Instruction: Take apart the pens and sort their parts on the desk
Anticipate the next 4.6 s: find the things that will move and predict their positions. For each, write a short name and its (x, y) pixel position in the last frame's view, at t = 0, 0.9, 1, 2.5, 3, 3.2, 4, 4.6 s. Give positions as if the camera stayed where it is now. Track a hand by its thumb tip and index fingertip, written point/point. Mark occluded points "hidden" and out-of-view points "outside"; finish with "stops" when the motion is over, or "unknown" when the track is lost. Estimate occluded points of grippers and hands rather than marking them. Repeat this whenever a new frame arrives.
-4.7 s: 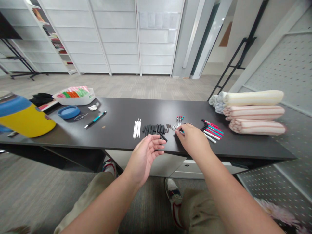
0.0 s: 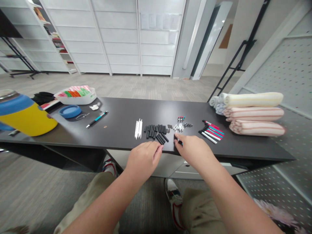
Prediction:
teal pen barrel with black end: (179, 142) (179, 135) (178, 137) (204, 138) (207, 138) (208, 137) (207, 136) (210, 138)
teal pen with black grip: (97, 119) (97, 119) (97, 119) (97, 119) (97, 119) (97, 119) (97, 119) (109, 117)
left hand: (161, 148)/(159, 151) (161, 148)/(160, 151) (162, 149)/(161, 151) (165, 152)/(164, 154) (165, 152)/(163, 154) (164, 151)/(163, 153) (101, 123)/(97, 121) (103, 123)/(103, 121)
right hand: (177, 141)/(175, 137) (173, 135)/(172, 135) (172, 134)/(169, 136) (203, 139)/(201, 131) (198, 137)/(200, 138) (200, 136)/(200, 137) (201, 133)/(200, 134) (176, 140)/(175, 144)

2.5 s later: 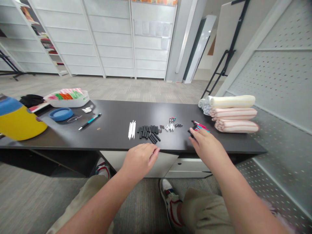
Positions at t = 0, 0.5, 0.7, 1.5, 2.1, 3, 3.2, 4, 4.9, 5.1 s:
teal pen with black grip: (90, 122) (90, 122) (90, 122) (91, 121) (103, 119) (152, 140) (152, 140) (150, 138) (149, 136) (149, 136)
left hand: (157, 150)/(156, 152) (156, 150)/(155, 152) (155, 149)/(154, 151) (94, 125)/(90, 124) (96, 125)/(96, 123) (141, 144)/(142, 141) (139, 142)/(142, 142) (140, 141)/(140, 140) (137, 131)/(136, 144) (137, 131)/(137, 143)
right hand: (191, 137)/(190, 130) (187, 136)/(189, 137) (189, 135)/(189, 136) (189, 132)/(189, 133) (166, 139)/(166, 142) (168, 135)/(172, 148) (168, 135)/(172, 148) (167, 134)/(168, 146) (163, 139)/(163, 139) (163, 140)/(163, 139)

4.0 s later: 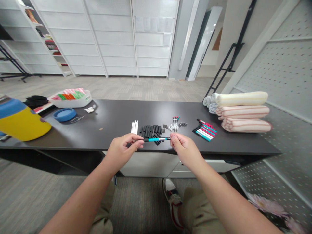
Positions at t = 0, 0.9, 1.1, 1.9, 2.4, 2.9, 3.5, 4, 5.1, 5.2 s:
teal pen with black grip: (154, 140) (152, 137) (152, 137) (149, 135) (148, 134) (141, 128) (140, 126) (138, 124) (134, 125) (134, 125)
small pen push button: hidden hidden hidden (170, 135) hidden hidden (174, 138) (175, 139) (181, 118) (180, 119)
left hand: (143, 142)/(143, 141) (140, 131)/(139, 144) (140, 131)/(139, 144) (138, 129)/(139, 140) (138, 129)/(139, 141) (129, 124)/(133, 134) (128, 123)/(131, 133) (127, 122)/(130, 132) stops
right hand: (171, 135)/(172, 147) (167, 140)/(167, 139) (167, 141)/(167, 140) (170, 137)/(170, 136) (183, 138)/(181, 138) (177, 140)/(176, 136) (175, 140)/(175, 139) (176, 140)/(176, 139) (183, 120)/(183, 120) (182, 120)/(182, 120)

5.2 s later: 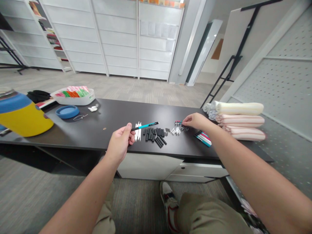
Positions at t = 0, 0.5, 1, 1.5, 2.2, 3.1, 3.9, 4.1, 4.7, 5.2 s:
teal pen with black grip: (143, 127) (144, 127) (145, 128) (153, 139) (161, 146) (158, 142) (159, 144) (159, 146) (161, 147) (158, 148)
left hand: (132, 124)/(135, 133) (132, 123)/(135, 133) (133, 124)/(136, 134) (143, 137)/(142, 146) (153, 149)/(148, 155) (154, 145)/(152, 142) (154, 147)/(154, 144) (158, 148)/(155, 145) (156, 148)/(153, 149) (155, 148)/(151, 149)
right hand: (183, 124)/(183, 124) (183, 126)/(184, 125) (187, 117)/(187, 119) (159, 136)/(159, 143) (167, 141)/(165, 145) (166, 137)/(162, 141) (164, 136)/(162, 150) (162, 139)/(164, 153) (162, 140)/(166, 154) (161, 145)/(161, 151)

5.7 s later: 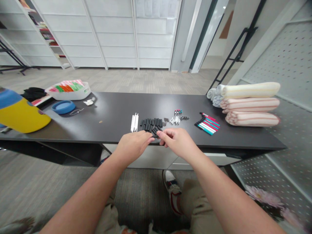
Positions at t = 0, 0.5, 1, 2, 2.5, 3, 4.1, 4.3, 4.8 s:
right hand: (157, 133)/(160, 143) (157, 138)/(157, 137) (157, 137)/(157, 136) (158, 136)/(157, 135) (159, 135)/(159, 136) (164, 131)/(162, 132) (163, 136)/(162, 138) (163, 137)/(162, 137) (160, 139)/(159, 139)

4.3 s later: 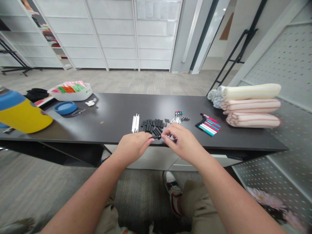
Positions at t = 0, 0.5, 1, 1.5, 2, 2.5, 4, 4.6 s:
right hand: (164, 138)/(163, 138) (161, 140)/(160, 140) (159, 141)/(158, 141) (159, 141)/(158, 141) (160, 142)/(158, 140) (159, 142)/(157, 141) (159, 141)/(157, 140) (160, 141)/(158, 139)

